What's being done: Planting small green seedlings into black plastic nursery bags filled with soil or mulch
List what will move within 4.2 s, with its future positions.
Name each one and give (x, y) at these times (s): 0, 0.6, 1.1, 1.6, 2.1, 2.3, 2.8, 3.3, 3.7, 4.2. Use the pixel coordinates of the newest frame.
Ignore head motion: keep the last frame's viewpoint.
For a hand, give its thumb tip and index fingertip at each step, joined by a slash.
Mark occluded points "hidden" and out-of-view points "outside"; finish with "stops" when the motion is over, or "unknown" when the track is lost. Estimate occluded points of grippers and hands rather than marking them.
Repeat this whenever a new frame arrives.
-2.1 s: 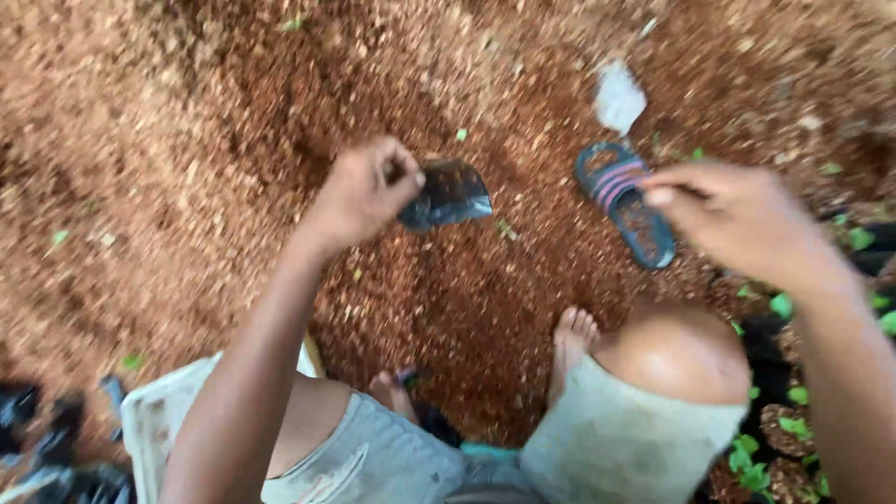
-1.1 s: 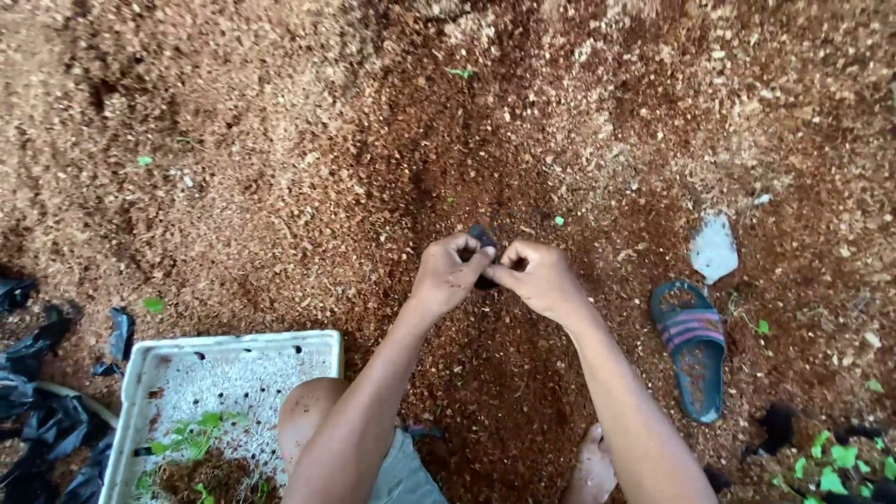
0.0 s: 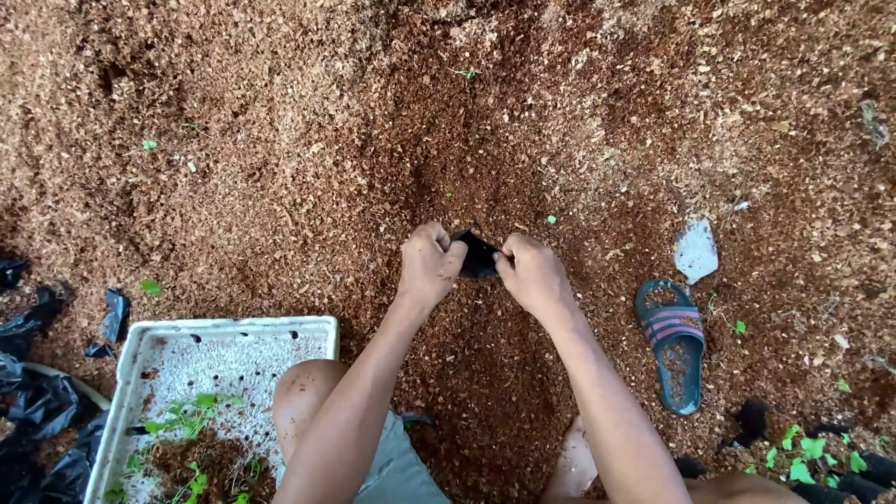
black plastic nursery bag: (476, 255) (469, 276) (472, 268) (432, 221) (434, 248) (450, 262) (457, 303) (499, 320) (523, 340) (528, 353)
left hand: (457, 248)/(450, 257) (459, 263)/(451, 271) (469, 281)/(458, 265) (399, 219)/(410, 197) (411, 244)/(430, 248) (429, 266)/(440, 273) (445, 292)/(455, 297) (479, 317)/(492, 319) (507, 339)/(525, 330) (514, 366)/(518, 353)
right hand: (501, 261)/(504, 261) (478, 288)/(470, 293) (478, 295)/(468, 284) (416, 255)/(413, 228) (440, 366)/(441, 348) (451, 362)/(460, 356) (581, 329)/(578, 329) (486, 384)/(502, 358) (537, 385)/(537, 379) (525, 343)/(543, 321)

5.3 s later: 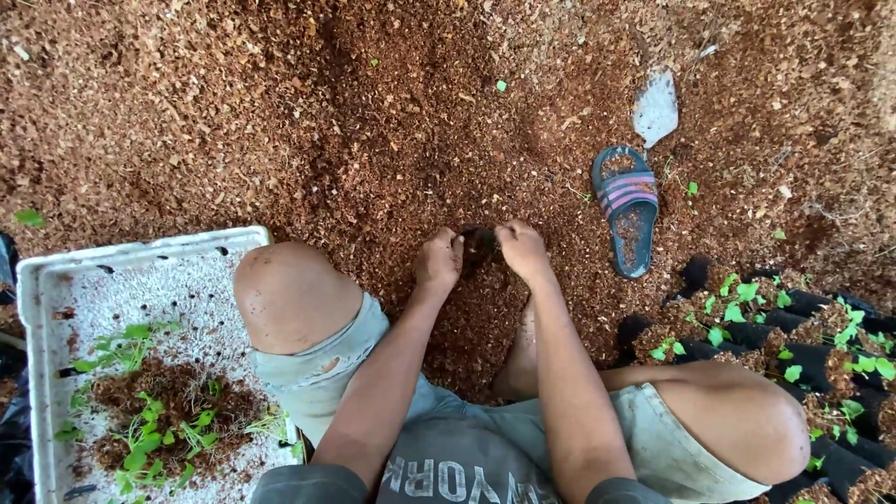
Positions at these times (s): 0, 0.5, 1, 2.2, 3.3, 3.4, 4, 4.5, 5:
left hand: (441, 231)/(454, 238) (449, 239)/(454, 258) (433, 215)/(434, 226) (470, 249)/(464, 260) (463, 245)/(461, 240) (458, 231)/(457, 245) (465, 252)/(463, 248) (464, 227)/(459, 252) (451, 237)/(460, 246)
right hand: (495, 232)/(497, 234) (486, 292)/(491, 266) (483, 289)/(495, 270) (486, 242)/(488, 227) (486, 251)/(482, 251) (482, 251)/(489, 240) (486, 255)/(489, 253) (485, 262)/(491, 242) (491, 241)/(494, 252)

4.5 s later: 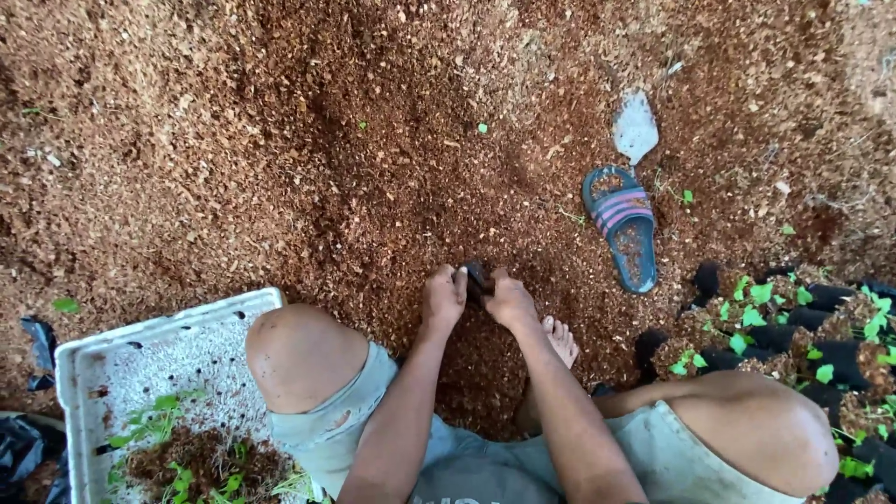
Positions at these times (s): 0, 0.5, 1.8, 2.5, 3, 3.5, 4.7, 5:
left hand: (463, 272)/(461, 296) (451, 283)/(462, 290) (464, 300)/(472, 275) (470, 283)/(468, 300) (463, 279)/(465, 277) (467, 285)/(461, 263) (462, 277)/(465, 277) (469, 278)/(464, 268)
right hand: (488, 302)/(492, 282) (490, 282)/(496, 292) (501, 296)/(490, 291) (487, 311)/(478, 294) (481, 313)/(479, 316) (483, 318)/(480, 323) (475, 313)/(472, 293) (529, 241)/(526, 235)

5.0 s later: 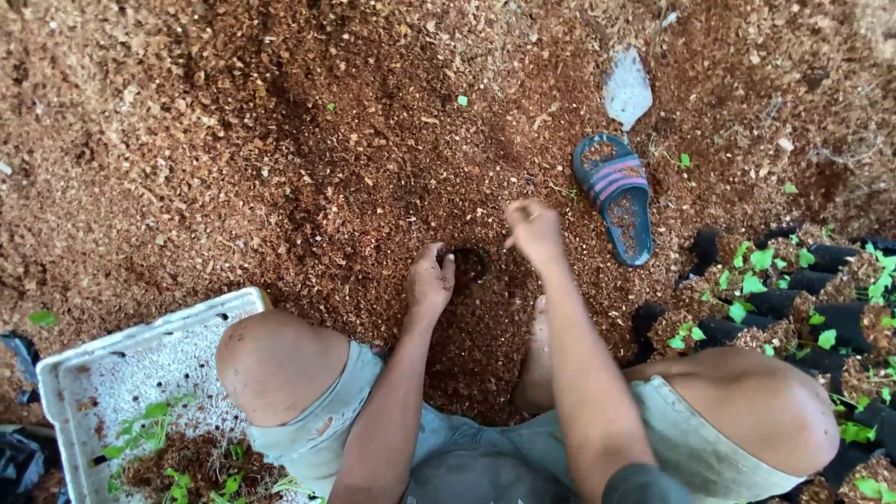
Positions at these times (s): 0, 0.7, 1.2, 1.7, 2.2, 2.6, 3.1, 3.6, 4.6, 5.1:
small green seedling: (568, 193) (564, 196) (500, 238) (469, 273) (462, 282) (454, 274) (458, 276) (459, 278) (461, 274) (466, 282)
left hand: (451, 260)/(446, 249) (453, 255)/(451, 240) (444, 232)/(447, 222) (457, 274)/(456, 260) (459, 283)/(460, 274) stops
right hand: (512, 216)/(508, 209) (570, 209)/(573, 190) (512, 233)/(512, 223) (473, 279)/(473, 247) (465, 291)/(467, 240) (494, 313)/(505, 307) (480, 336)/(487, 316) (491, 331)/(493, 324) (475, 318)/(473, 300) (494, 282)/(503, 248)

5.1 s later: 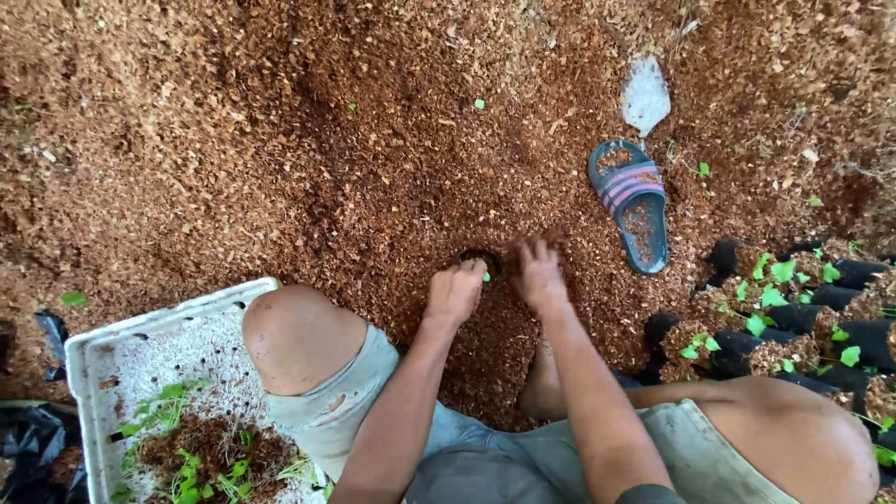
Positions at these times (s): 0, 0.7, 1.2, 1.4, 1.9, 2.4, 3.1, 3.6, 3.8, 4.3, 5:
small green seedling: (486, 276) (482, 270) (480, 266) (476, 261) (476, 260) (477, 264) (470, 263) (469, 248) (468, 248) (466, 251) (482, 271)
left hand: (474, 275)/(477, 273) (490, 284)/(493, 269) (469, 271)/(473, 262) (473, 267)/(472, 259) (468, 263)/(467, 258) (472, 268)/(470, 264) (466, 270)/(467, 260) (460, 259)/(461, 252) (461, 262)/(463, 257) (469, 279)/(462, 278) (468, 275)/(471, 268)
right hand: (512, 279)/(522, 246) (477, 244)/(469, 248) (506, 242)/(496, 238) (495, 307)/(508, 296) (493, 282)/(493, 268) (493, 302)/(487, 297) (485, 277)/(481, 272) (492, 289)/(484, 272) (492, 290)/(482, 283) (494, 272)/(490, 266) (487, 273)/(484, 257)

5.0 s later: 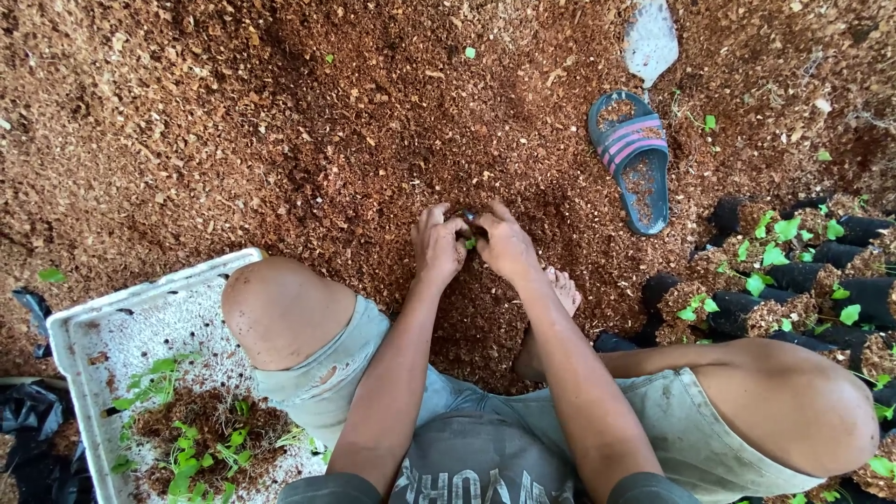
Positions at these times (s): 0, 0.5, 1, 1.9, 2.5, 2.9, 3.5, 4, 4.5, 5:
small green seedling: (469, 242) (469, 242) (469, 242) (469, 242) (468, 232) (461, 226) (461, 227) (461, 228) (466, 236) (473, 244)
right hand: (480, 240)/(477, 225) (482, 240)/(481, 231) (478, 243)/(483, 232) (476, 243)/(474, 221) (475, 272)/(484, 254) (491, 254)/(489, 245) (482, 276)/(472, 264) (491, 274)/(495, 263) (504, 264)/(496, 252) (483, 224)/(467, 212)

